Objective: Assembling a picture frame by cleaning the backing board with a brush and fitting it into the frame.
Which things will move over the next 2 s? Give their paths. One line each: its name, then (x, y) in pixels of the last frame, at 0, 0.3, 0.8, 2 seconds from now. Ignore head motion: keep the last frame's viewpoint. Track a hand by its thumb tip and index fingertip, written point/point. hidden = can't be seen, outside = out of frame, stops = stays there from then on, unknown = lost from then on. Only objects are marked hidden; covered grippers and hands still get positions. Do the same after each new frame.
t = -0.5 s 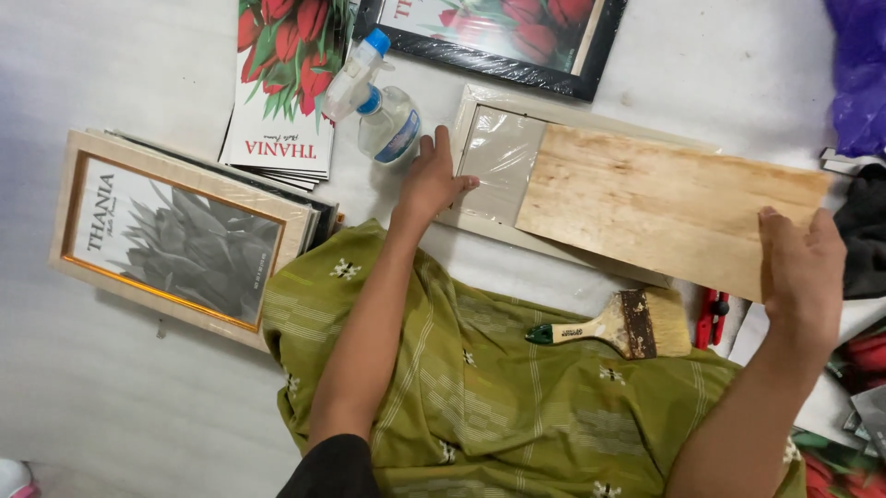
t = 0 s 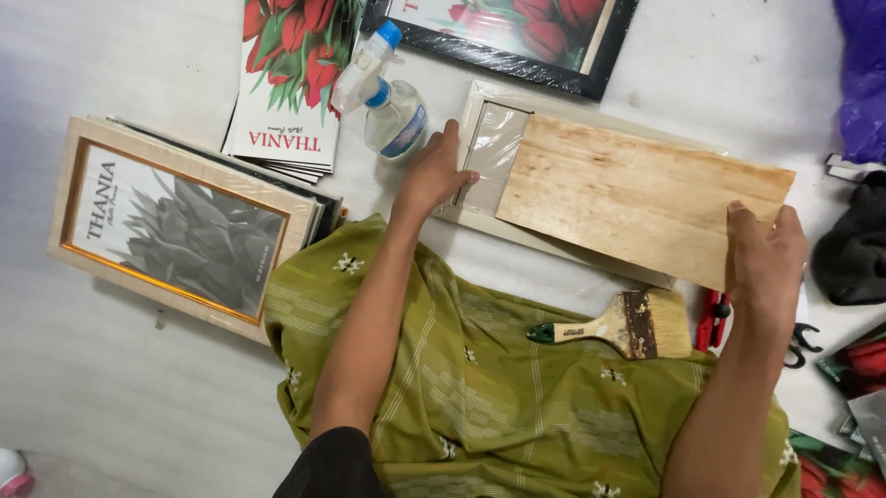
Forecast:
light wooden backing board: (640, 201) (629, 195) (594, 181) (599, 182)
left hand: (470, 178)/(453, 131) (467, 176)/(452, 129) (487, 154)/(454, 126) (498, 156)/(452, 121)
right hand: (740, 207)/(745, 205) (720, 203)/(732, 210) (683, 188)/(686, 192) (692, 186)/(710, 169)

